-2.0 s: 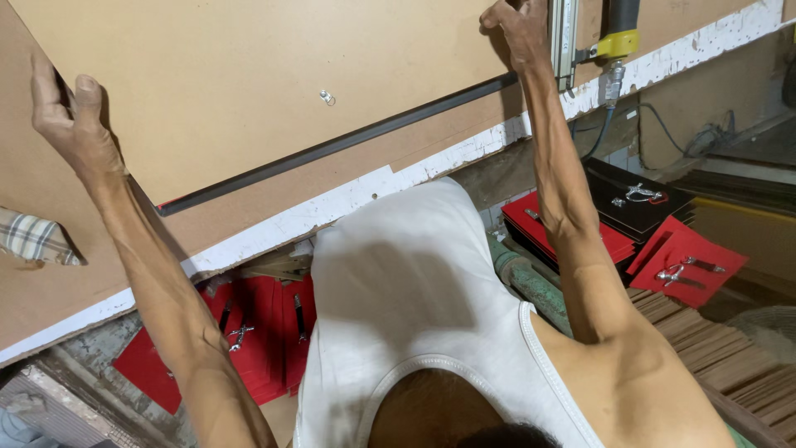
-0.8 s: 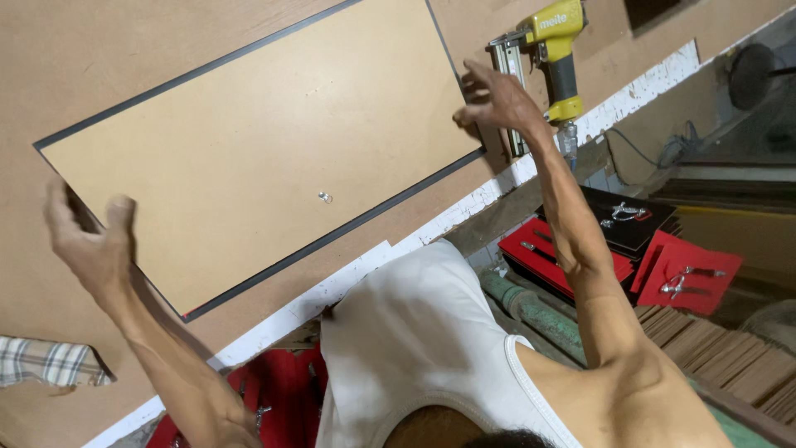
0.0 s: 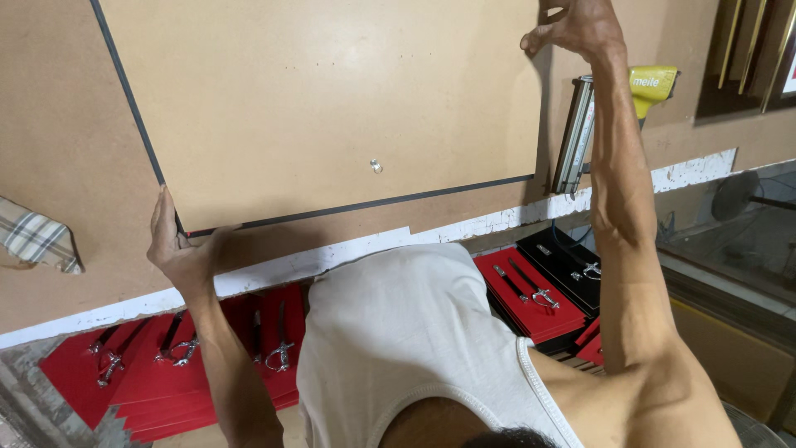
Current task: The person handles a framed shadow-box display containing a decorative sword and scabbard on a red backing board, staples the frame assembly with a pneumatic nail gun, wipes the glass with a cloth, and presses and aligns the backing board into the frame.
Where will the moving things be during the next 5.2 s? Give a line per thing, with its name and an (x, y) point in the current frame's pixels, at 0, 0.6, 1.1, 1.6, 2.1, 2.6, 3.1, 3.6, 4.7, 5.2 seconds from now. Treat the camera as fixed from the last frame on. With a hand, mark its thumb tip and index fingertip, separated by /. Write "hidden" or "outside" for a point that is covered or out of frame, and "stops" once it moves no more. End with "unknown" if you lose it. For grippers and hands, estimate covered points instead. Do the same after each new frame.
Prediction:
tan backing board: (330, 81) (332, 65) (326, 99) (323, 99) (322, 103) (336, 114) (345, 142) stops
yellow pneumatic nail gun: (638, 106) (638, 106) (638, 106) (638, 106) (638, 106) (638, 106) (627, 141) (609, 222) (616, 140) (616, 139)
left hand: (235, 217)/(170, 187) (186, 194)/(120, 146) (108, 14)/outside (123, 69)/(77, 25) (194, 225)/(137, 191) (218, 259)/(141, 213) (502, 146)/(522, 108) (525, 149)/(530, 124) (520, 99)/(524, 82) (525, 91)/(532, 76)
right hand: (522, 43)/outside (515, 172)/(532, 123) (502, 175)/(519, 152) (495, 177)/(512, 156) (493, 197)/(508, 172) (502, 201)/(520, 171) (606, 166)/(610, 140) (611, 238)/(612, 207) (620, 165)/(612, 127) (622, 168)/(615, 125)

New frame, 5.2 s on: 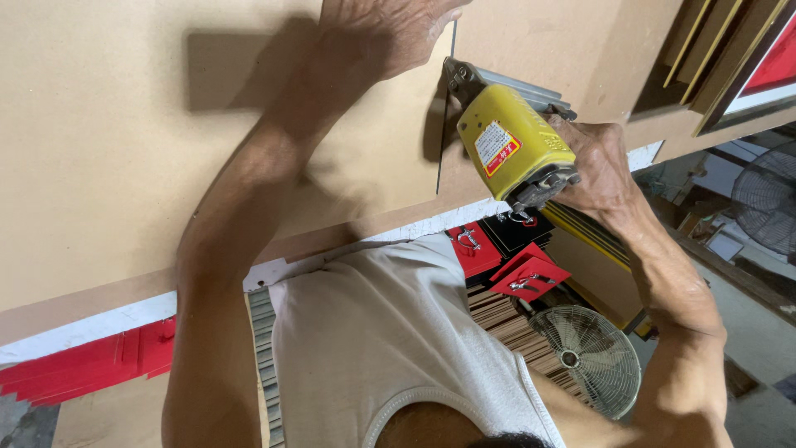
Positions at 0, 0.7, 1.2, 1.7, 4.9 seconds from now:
yellow pneumatic nail gun: (522, 147) (557, 76) (541, 44) (538, 49) outside
right hand: (530, 167)/(532, 115) (537, 114)/(531, 77) (517, 70)/(515, 25) (515, 78)/(511, 34) outside

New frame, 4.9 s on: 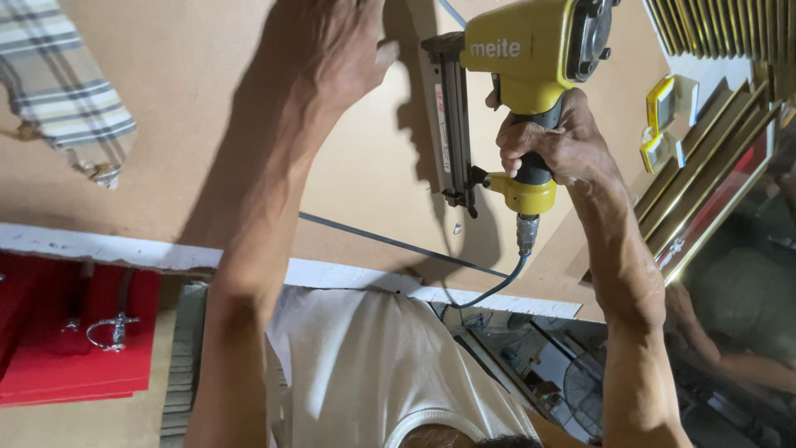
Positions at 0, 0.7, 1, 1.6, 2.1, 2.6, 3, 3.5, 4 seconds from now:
yellow pneumatic nail gun: (532, 100) (511, 78) (475, 134) (450, 159) (448, 251) (444, 264) (473, 305) (473, 317) (524, 336)
right hand: (511, 144)/(497, 104) (490, 129)/(472, 91) (459, 189)/(439, 149) (432, 221)/(415, 181) (431, 289)/(430, 274) (425, 300)/(424, 270) (448, 329)/(453, 299) (449, 341)/(454, 313) (499, 357)/(498, 340)

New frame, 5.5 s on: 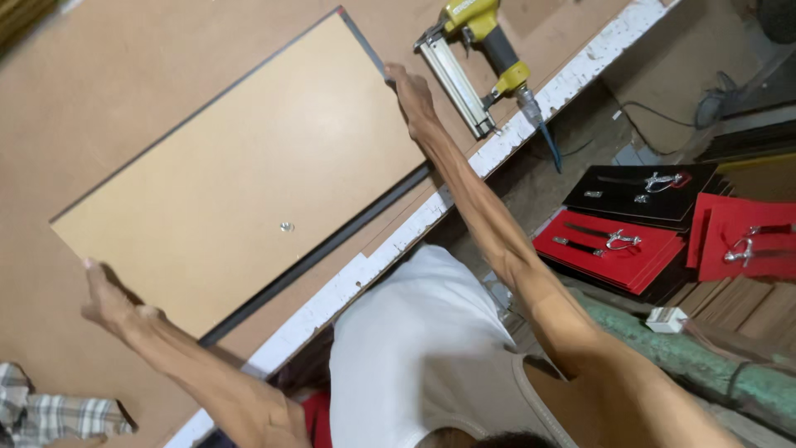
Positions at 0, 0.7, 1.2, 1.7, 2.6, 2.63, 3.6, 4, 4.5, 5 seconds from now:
shadow-box frame with sword: (246, 179) (365, 198) outside outside hidden hidden hidden hidden hidden hidden
empty glass-fronted frame: hidden hidden hidden hidden outside outside outside (121, 216) (269, 194) (189, 222)
plaid cloth: (52, 414) (52, 414) (52, 414) (52, 414) (52, 414) (52, 414) (52, 414) (52, 414) (52, 414) (53, 386)
left hand: (86, 264)/(105, 267) (192, 322)/(203, 250) outside (396, 28)/(432, 14) outside outside outside (108, 405)/(61, 383) (129, 345)/(98, 339) (159, 378)/(142, 372)
right hand: (390, 77)/(389, 90) (557, 191)/(553, 191) (634, 83)/(630, 83) outside (237, 129)/(241, 127) (199, 153)/(204, 150) unknown

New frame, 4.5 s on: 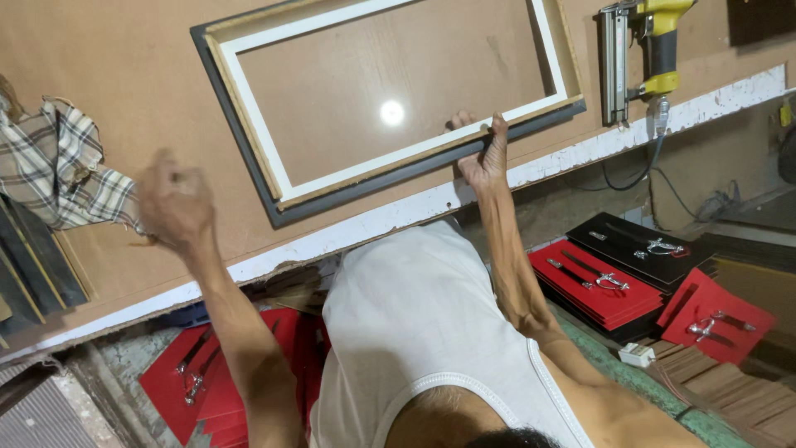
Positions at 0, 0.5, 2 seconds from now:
empty glass-fronted frame: (392, 93) (382, 69) (369, 82)
plaid cloth: (62, 164) (164, 170) (439, 94)
left hand: (198, 175)/(173, 154) (247, 217)/(237, 203) (218, 104)/(206, 86)
right hand: (498, 118)/(478, 117) (388, 173)/(374, 111) (427, 113)/(471, 77)

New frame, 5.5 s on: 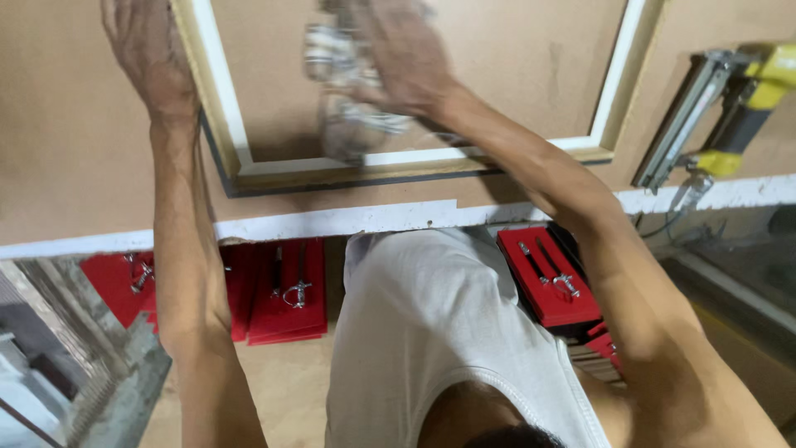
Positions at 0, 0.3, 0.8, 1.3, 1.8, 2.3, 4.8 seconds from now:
empty glass-fronted frame: (423, 56) (402, 50) (416, 52) (423, 29) (424, 76) (444, 11) outside
plaid cloth: (354, 81) (342, 90) outside outside stops
left hand: (179, 15)/outside outside (107, 56)/(86, 3) outside (45, 102)/(143, 68) (184, 8)/outside unknown
right hand: (351, 91)/(367, 3) (350, 99)/(342, 38) (472, 64)/(488, 19) outside outside/(704, 60) (687, 13)/(689, 7) outside

